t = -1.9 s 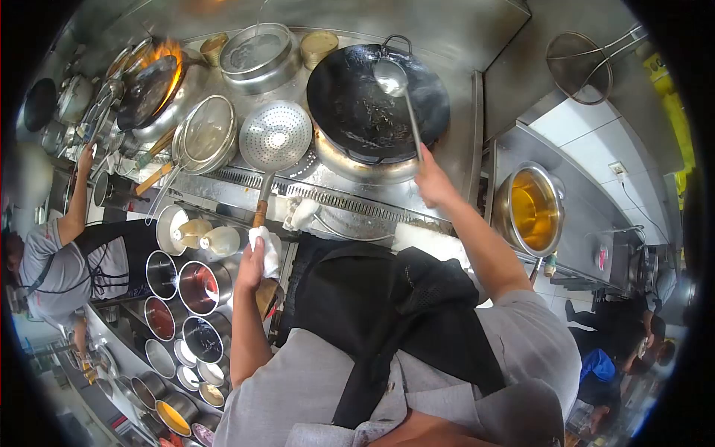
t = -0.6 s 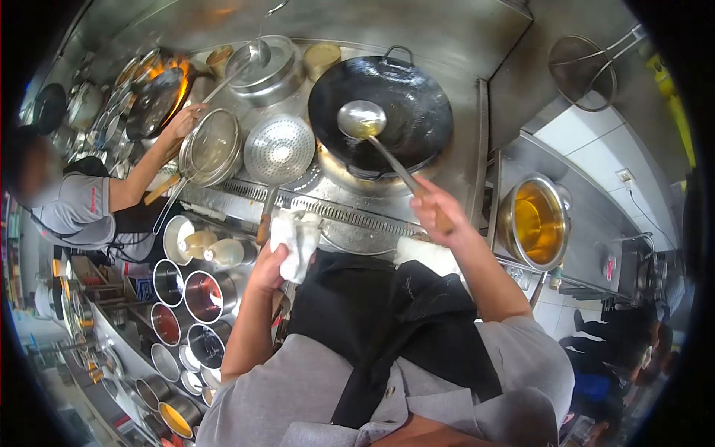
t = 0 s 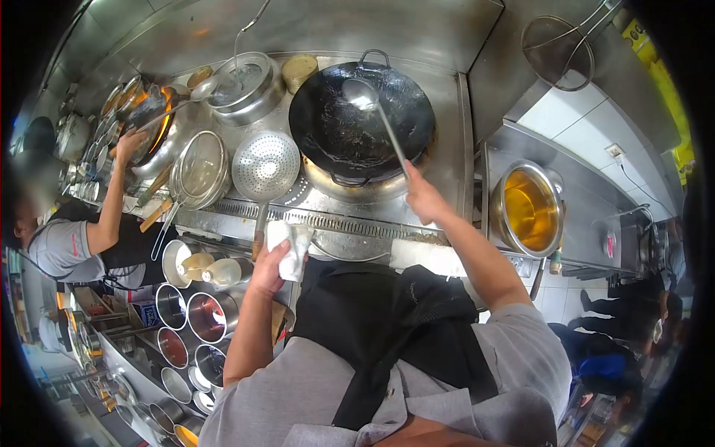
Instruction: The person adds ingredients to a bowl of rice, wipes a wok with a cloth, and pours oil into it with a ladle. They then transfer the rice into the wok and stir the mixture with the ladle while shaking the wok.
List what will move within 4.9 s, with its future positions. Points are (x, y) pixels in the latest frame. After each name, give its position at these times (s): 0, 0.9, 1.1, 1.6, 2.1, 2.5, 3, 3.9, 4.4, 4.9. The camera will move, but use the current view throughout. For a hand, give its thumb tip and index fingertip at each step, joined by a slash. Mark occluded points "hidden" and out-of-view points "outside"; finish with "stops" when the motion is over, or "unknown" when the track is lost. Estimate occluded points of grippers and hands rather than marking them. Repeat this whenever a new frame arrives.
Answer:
long steel ladle with wooden grip: (387, 129) (393, 153) (391, 139) (455, 210) (452, 221) stops
white cloth: (286, 249) (284, 251) (295, 254) (315, 235) (334, 205) (302, 272) (285, 279) (300, 275) (299, 276) (297, 258)
left hand: (286, 238)/(297, 232) (288, 244)/(294, 239) (297, 246)/(303, 243) (316, 220)/(323, 222) (326, 184)/(337, 192) (304, 259)/(303, 266) (289, 272)/(291, 278) (307, 273)/(304, 271) (305, 275)/(300, 271) (305, 256)/(301, 247)
right hand: (411, 195)/(411, 159) (399, 180)/(405, 164) (410, 197)/(414, 165) (447, 271)/(460, 248) (417, 282)/(415, 274) (400, 272)/(402, 273) (396, 272)/(399, 273) (395, 273)/(397, 274) (393, 275)/(396, 275) (398, 290)/(396, 284)

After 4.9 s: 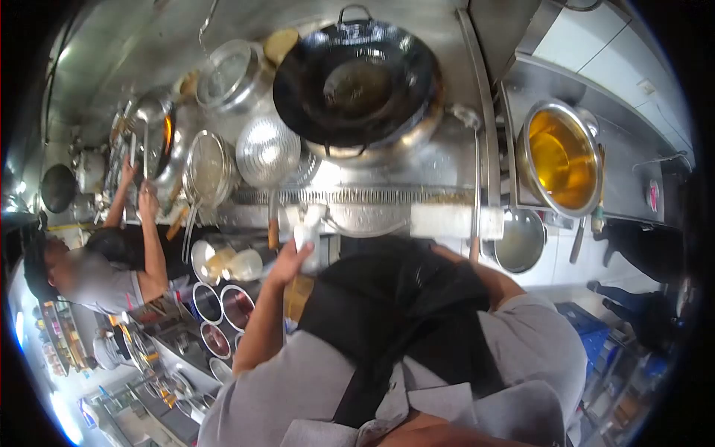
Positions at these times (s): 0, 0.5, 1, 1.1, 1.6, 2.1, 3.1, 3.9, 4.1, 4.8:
white cloth: (305, 244) (355, 207) (337, 241) (337, 254) (356, 332) (325, 343) (321, 345) (331, 335) (340, 355) (330, 340)
left hand: (310, 242)/(309, 231) (356, 215)/(353, 194) (339, 245)/(337, 226) (341, 258)/(336, 240) (362, 334)/(357, 319) (331, 347)/(325, 332) (325, 352)/(323, 335) (336, 330)/(334, 327) (343, 356)/(344, 352) (337, 335)/(334, 331)
right hand: (425, 259)/(424, 251) (468, 274)/(469, 259) (390, 407)/(360, 392) (403, 412)/(372, 403) (430, 439)/(406, 444) outside outside/(318, 441) (509, 307)/(508, 299) (514, 305)/(513, 296) (507, 286)/(504, 279)

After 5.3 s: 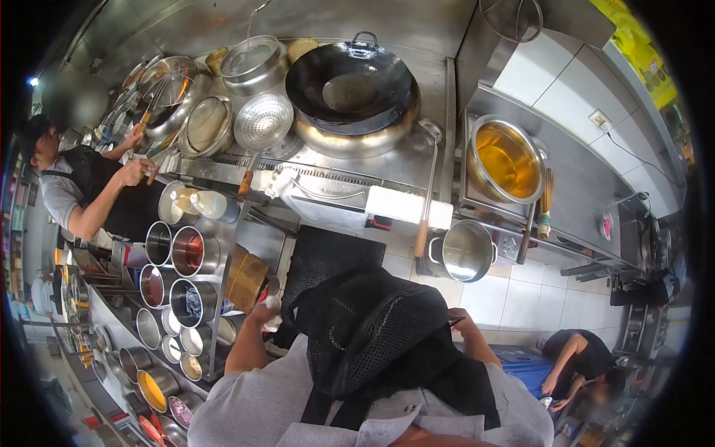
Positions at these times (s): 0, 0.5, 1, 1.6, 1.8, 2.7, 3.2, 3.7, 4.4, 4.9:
white cloth: (273, 302) (285, 201) (308, 127) (342, 127) (359, 127) (325, 122) stops
left hand: (279, 306)/(277, 308) (290, 193)/(291, 192) (299, 110)/(316, 121) (346, 116)/(348, 120) (361, 115)/(364, 119) (330, 113)/(331, 116) (332, 114)/(333, 117) (331, 111)/(332, 117) (330, 111)/(333, 119) (323, 108)/(331, 122)
right hand: (449, 313)/(446, 312) (445, 287)/(441, 284) (423, 283)/(423, 279) (438, 271)/(439, 266) (441, 278)/(442, 273) (443, 277)/(442, 273) (441, 276)/(441, 270) (437, 279)/(438, 275) (411, 267)/(412, 262) (396, 310)/(395, 307)

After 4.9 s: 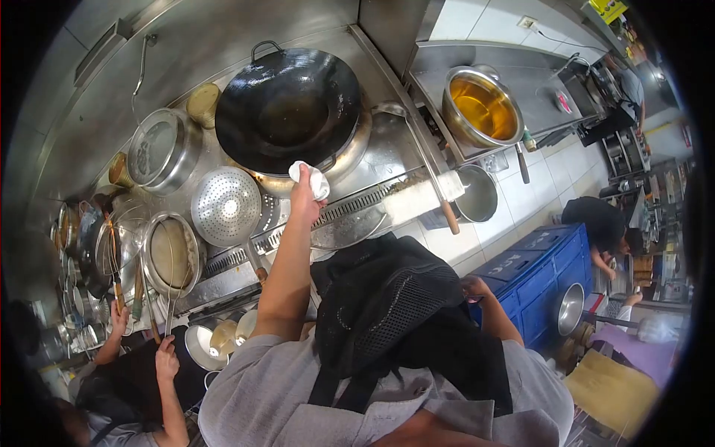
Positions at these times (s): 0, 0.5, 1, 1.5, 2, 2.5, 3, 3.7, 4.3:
white cloth: (312, 180) (316, 255) (361, 330) (342, 325) (342, 337) (339, 330) (344, 337) (352, 325) (349, 328)
left hand: (302, 162)/(316, 170) (303, 236)/(312, 232) (368, 320)/(360, 322) (349, 316)/(339, 317) (346, 328)/(340, 331) (341, 320)/(337, 322) (348, 329)/(343, 332) (357, 318)/(351, 319) (355, 320)/(350, 321)
right hand: (462, 283)/(458, 281) (465, 245)/(461, 240) (484, 247)/(480, 247) (481, 246)/(474, 242) (483, 249)/(478, 246) (476, 240)/(471, 238) (480, 231)/(480, 231) (482, 237)/(484, 231) (480, 239)/(480, 238)

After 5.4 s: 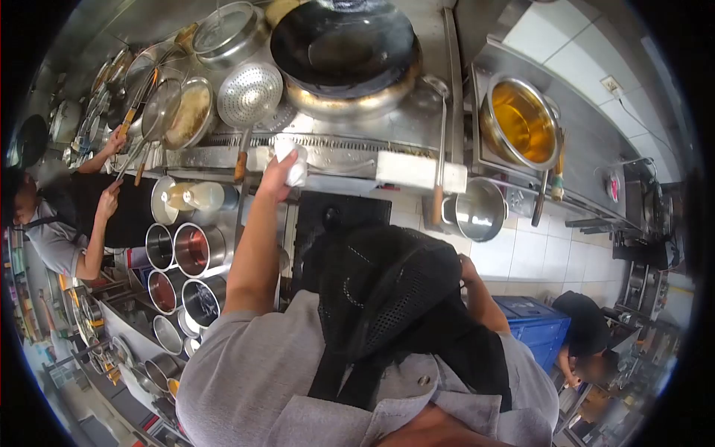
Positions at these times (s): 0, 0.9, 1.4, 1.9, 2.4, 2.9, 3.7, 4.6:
black two-handled wok: (343, 45) (350, 42) (322, 47) (382, 38) (487, 65) (522, 69) (536, 112) (347, 43)
white cloth: (292, 161) (356, 95) (307, 93) (371, 93) (478, 130) (508, 139) (493, 152) (332, 98)
left hand: (297, 149)/(298, 145) (355, 77)/(361, 80) (309, 75)/(313, 78) (374, 71)/(375, 74) (491, 112)/(479, 108) (520, 130)/(510, 119) (503, 142)/(500, 140) (332, 82)/(337, 84)
right hand: (453, 262)/(450, 254) (428, 274)/(428, 263) (435, 288)/(432, 281) (495, 283)/(493, 275) (498, 312)/(495, 305) (484, 313)/(483, 306) (486, 300)/(483, 291) (444, 266)/(440, 256)

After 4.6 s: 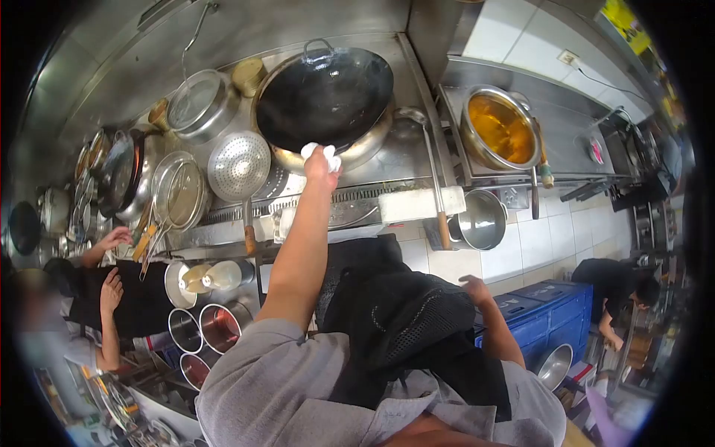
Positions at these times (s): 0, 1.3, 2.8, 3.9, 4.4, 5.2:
long steel ladle with wooden grip: (432, 167) (412, 88) outside (263, 306) (298, 86) (305, 107)
black two-handled wok: (325, 99) (308, 93) stops
white cloth: (324, 158) (286, 222) stops
steel bowl of rice: hidden hidden outside (229, 382) (224, 110) (274, 93)
left hand: (321, 142)/(325, 142) (289, 249)/(265, 236) outside (243, 396)/(242, 396) (230, 122)/(229, 129) (272, 101)/(269, 101)
right hand: (465, 284)/(459, 276) (434, 164)/(431, 154) outside (351, 347)/(296, 334) (340, 116)/(306, 81) (304, 134)/(306, 107)

